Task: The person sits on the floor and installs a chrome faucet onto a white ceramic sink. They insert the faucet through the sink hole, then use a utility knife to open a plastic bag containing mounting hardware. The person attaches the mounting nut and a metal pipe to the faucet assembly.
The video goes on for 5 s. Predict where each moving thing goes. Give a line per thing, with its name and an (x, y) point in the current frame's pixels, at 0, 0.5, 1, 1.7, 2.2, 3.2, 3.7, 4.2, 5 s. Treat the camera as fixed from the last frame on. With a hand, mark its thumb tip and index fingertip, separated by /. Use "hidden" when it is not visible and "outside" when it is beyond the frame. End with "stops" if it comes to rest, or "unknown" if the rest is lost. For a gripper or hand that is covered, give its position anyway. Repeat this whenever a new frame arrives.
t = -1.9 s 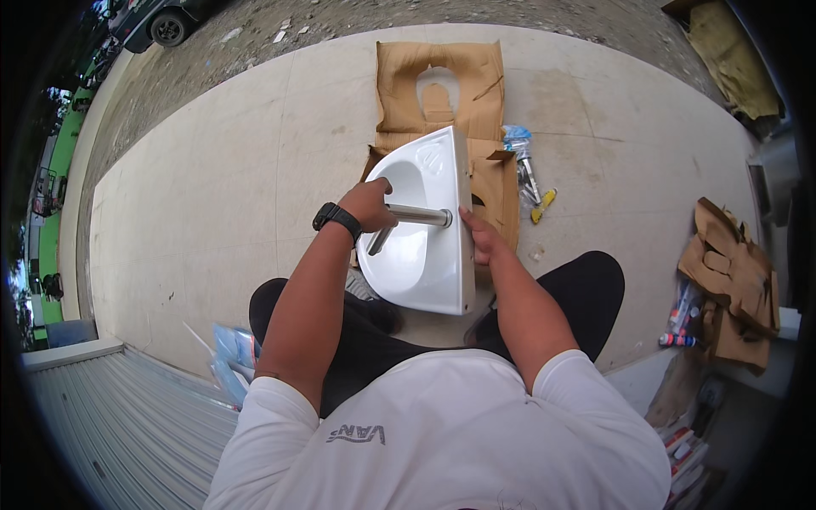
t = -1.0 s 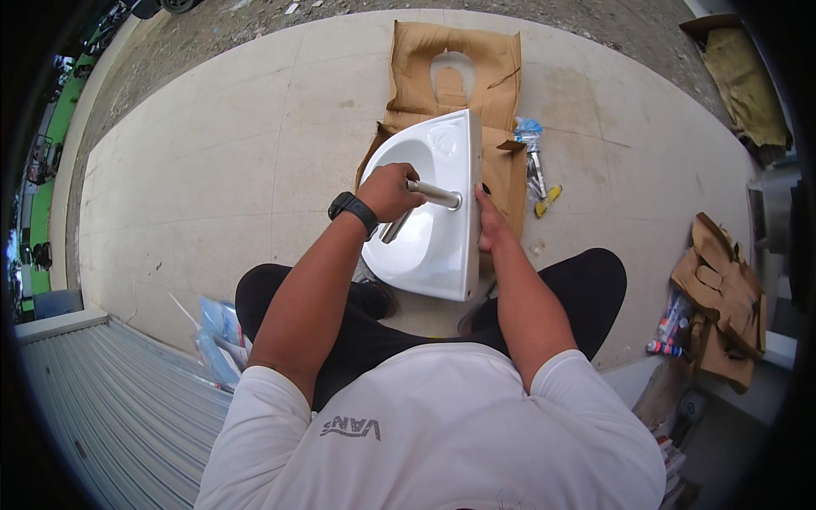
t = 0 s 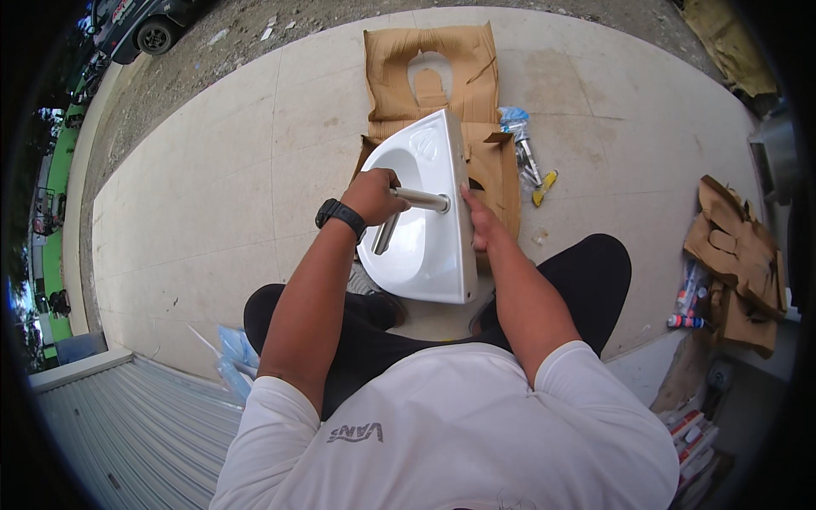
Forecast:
chrome faucet: (408, 199) (408, 200) (410, 202) (414, 199) (421, 192) (414, 187) stops
left hand: (404, 206)/(392, 191) (407, 204)/(392, 192) (406, 186)/(397, 190) (423, 207)/(401, 177) (413, 206)/(409, 190) (415, 192)/(398, 179) (415, 194)/(400, 177) stops

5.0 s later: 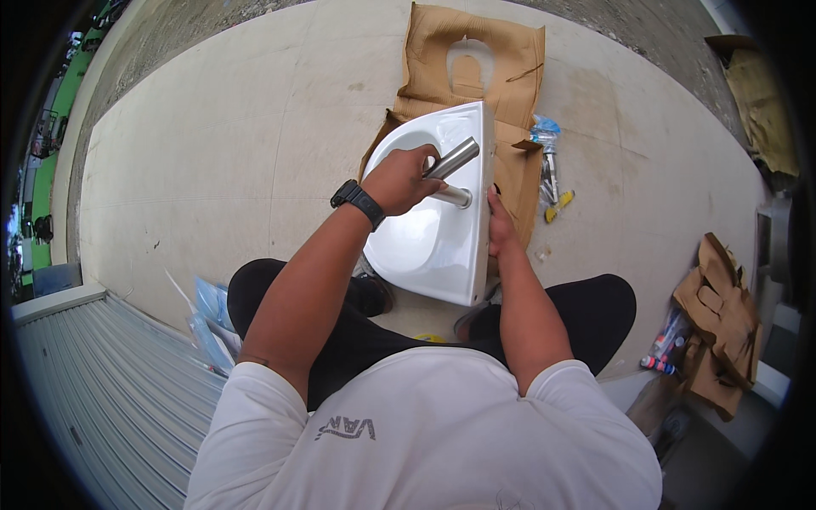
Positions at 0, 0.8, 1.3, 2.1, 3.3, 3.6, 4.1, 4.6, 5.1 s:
chrome faucet: (444, 178) (442, 177) (431, 178) (428, 191) (431, 187) stops
left hand: (443, 186)/(432, 164) (444, 177)/(424, 157) (430, 160)/(404, 146) (420, 174)/(403, 166) (424, 171)/(407, 159) (425, 168)/(408, 161) (429, 178)/(408, 168) stops
right hand: (492, 186)/(467, 190) (485, 185)/(463, 194) (487, 186)/(466, 190) (453, 208)/(442, 213) (458, 204)/(445, 209) (461, 207)/(450, 211) (467, 201)/(454, 206) (468, 198)/(457, 201) (475, 206)/(462, 203)

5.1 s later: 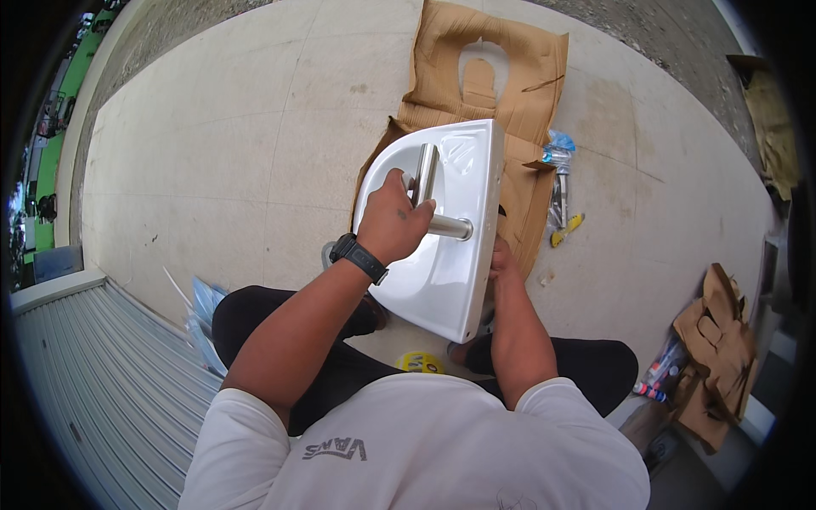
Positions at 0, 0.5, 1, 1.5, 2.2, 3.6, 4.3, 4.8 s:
left hand: (428, 205)/(406, 190) (429, 209)/(408, 192) (433, 216)/(416, 208) (437, 208)/(417, 211) (431, 222)/(432, 190) (477, 214)/(483, 197) (457, 270)/(471, 246) (423, 288)/(453, 268)
right hand: (477, 230)/(464, 223) (475, 228)/(462, 225) (482, 212)/(479, 216) (489, 206)/(467, 213) (487, 208)/(466, 211) (479, 204)/(457, 211) stops

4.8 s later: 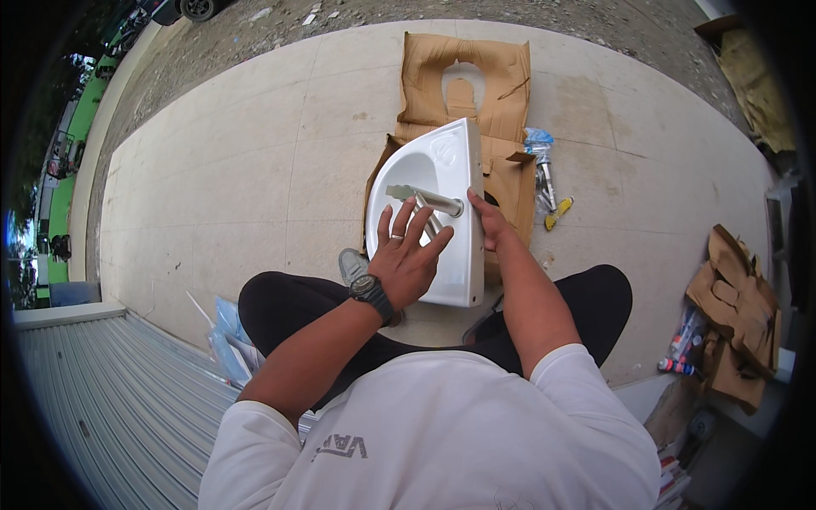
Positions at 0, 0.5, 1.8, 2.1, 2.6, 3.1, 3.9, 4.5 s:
left hand: (427, 257)/(449, 232) (410, 266)/(436, 243) (432, 222)/(410, 201) (426, 225)/(405, 201) (422, 227)/(405, 205) (417, 225)/(401, 198) (408, 222)/(403, 194) (404, 216)/(402, 202)

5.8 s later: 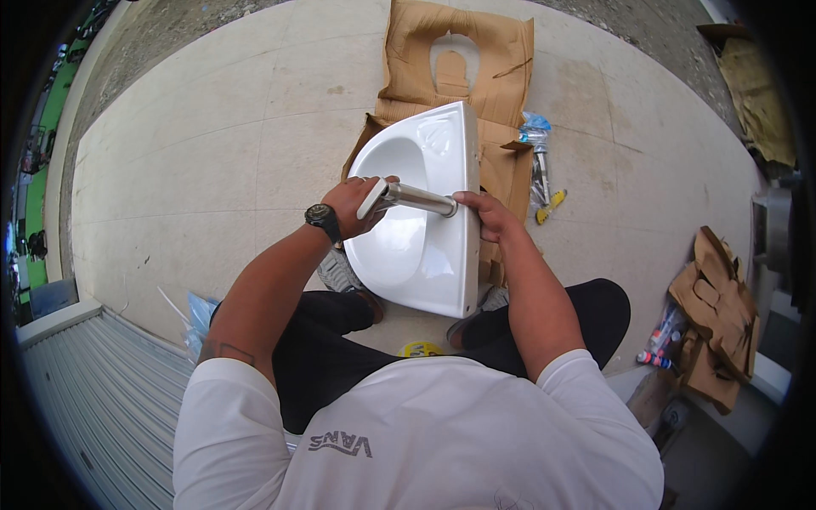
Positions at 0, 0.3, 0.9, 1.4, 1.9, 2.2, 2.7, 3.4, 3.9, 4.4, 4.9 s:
white ceramic sink: (416, 213) (415, 213) (426, 208) (434, 217) (433, 217) (437, 204) stops
chrome faucet: (408, 196) (407, 196) (433, 201) (466, 188) (454, 185) (455, 172) (467, 148) stops
left hand: (380, 209)/(395, 179) (382, 206)/(394, 180) (422, 222)/(413, 203) (470, 216)/(462, 208) (461, 205)/(452, 179) (464, 201)/(449, 156) (474, 179)/(459, 131) stops
right hand: (455, 196)/(448, 198) (453, 192)/(446, 198) (467, 225)/(486, 197) (492, 190)/(524, 166) (484, 219)/(524, 164) (489, 216)/(518, 157) (496, 209)/(515, 149) unknown

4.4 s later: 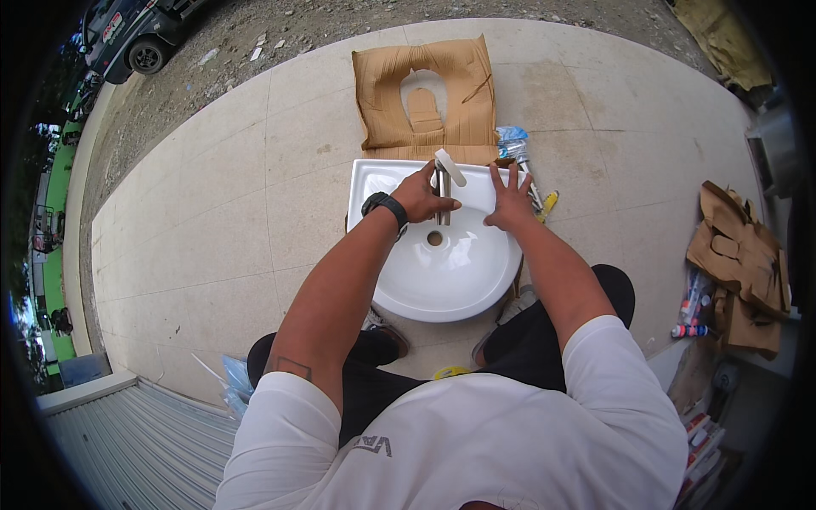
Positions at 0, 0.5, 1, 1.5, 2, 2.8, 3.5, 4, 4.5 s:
left hand: (454, 206)/(439, 169) (454, 205)/(438, 167) (455, 203)/(437, 170) (445, 196)/(450, 199) (441, 195)/(449, 197) (447, 213)/(448, 207) (453, 207)/(461, 207) (456, 208)/(461, 204) (447, 198)/(460, 206)
right hand: (491, 226)/(494, 165) (491, 226)/(494, 165) (491, 224)/(495, 169) (463, 170)/(459, 156) (428, 203)/(447, 202) (470, 175)/(476, 163) (441, 193)/(468, 181) (468, 195)/(475, 173) (445, 185)/(470, 182)

